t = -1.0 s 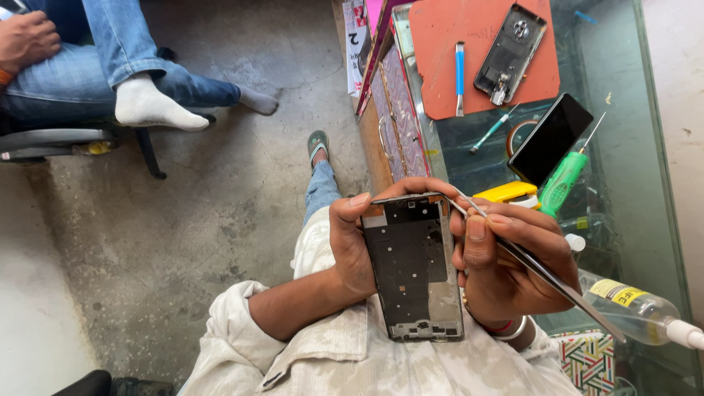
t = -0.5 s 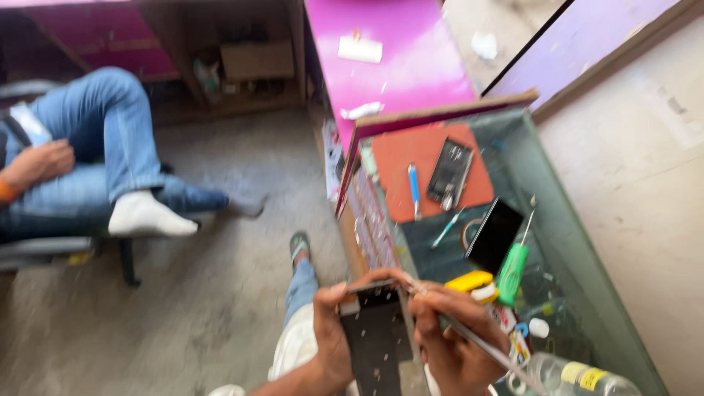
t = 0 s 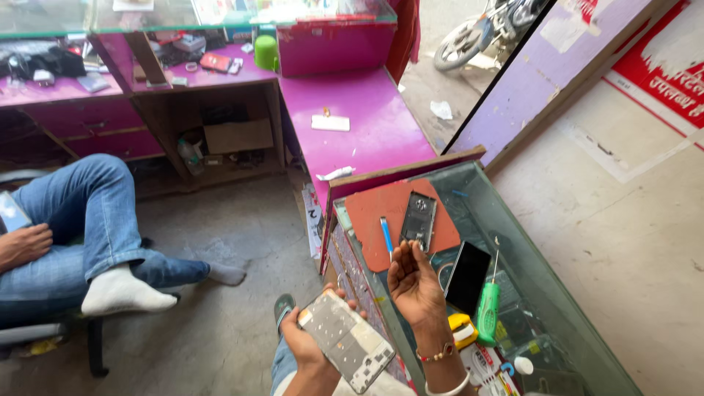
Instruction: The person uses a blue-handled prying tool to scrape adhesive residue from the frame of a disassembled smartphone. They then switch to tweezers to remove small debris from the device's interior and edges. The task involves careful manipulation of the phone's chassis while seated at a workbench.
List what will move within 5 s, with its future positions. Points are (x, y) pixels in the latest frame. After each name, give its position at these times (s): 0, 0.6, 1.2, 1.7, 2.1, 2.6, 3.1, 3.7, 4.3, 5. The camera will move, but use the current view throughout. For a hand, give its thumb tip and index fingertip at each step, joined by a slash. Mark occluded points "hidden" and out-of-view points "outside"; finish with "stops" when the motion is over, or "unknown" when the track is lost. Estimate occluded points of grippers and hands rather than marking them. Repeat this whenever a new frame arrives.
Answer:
disassembled smartphone chassis: (345, 340) (347, 344) (346, 349) (348, 350) (332, 351) (336, 353) (343, 352) (358, 349) (341, 356) (349, 369)
metal tweezers: (410, 246) (392, 260) (375, 273) (375, 274) (386, 270) (465, 215) (358, 261) (341, 257) (413, 200) (406, 271)
left hand: (298, 307)/(332, 283) (298, 311)/(332, 291) (298, 316)/(330, 293) (298, 316)/(330, 295) (280, 316)/(315, 291) (288, 316)/(320, 293) (294, 314)/(329, 291) (307, 309)/(339, 300) (289, 319)/(324, 296) (298, 324)/(339, 301)
right hand: (419, 250)/(414, 248) (403, 259)/(395, 257) (384, 269)/(374, 267) (383, 271)/(374, 271) (399, 270)/(389, 265) (480, 214)/(471, 211) (361, 261)/(348, 262) (340, 255)/(331, 261) (414, 196)/(408, 193) (401, 273)/(391, 270)

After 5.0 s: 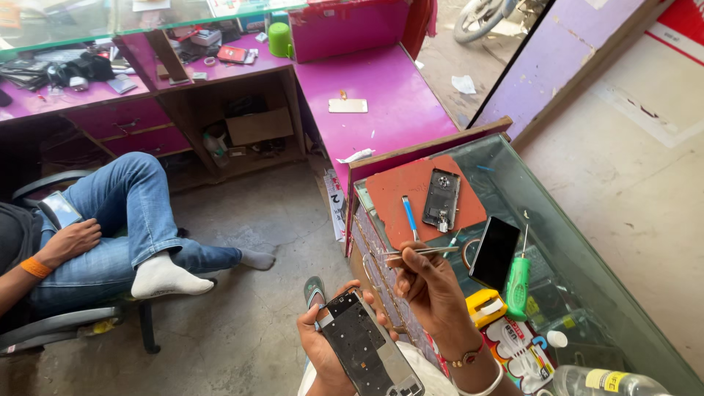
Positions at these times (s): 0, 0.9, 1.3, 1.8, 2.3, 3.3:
metal tweezers: (421, 252) (455, 244) (476, 226) (484, 212) (442, 232) (435, 322)
left hand: (315, 306)/(355, 282) (313, 303)/(354, 282) (315, 300)/(357, 280) (321, 299)/(358, 281) (327, 301)/(367, 282) (316, 302)/(372, 287)
right hand: (416, 254)/(406, 252) (455, 245)/(444, 241) (488, 224)/(484, 222) (494, 213)/(489, 211) (450, 234)/(442, 234) (393, 299)/(405, 289)

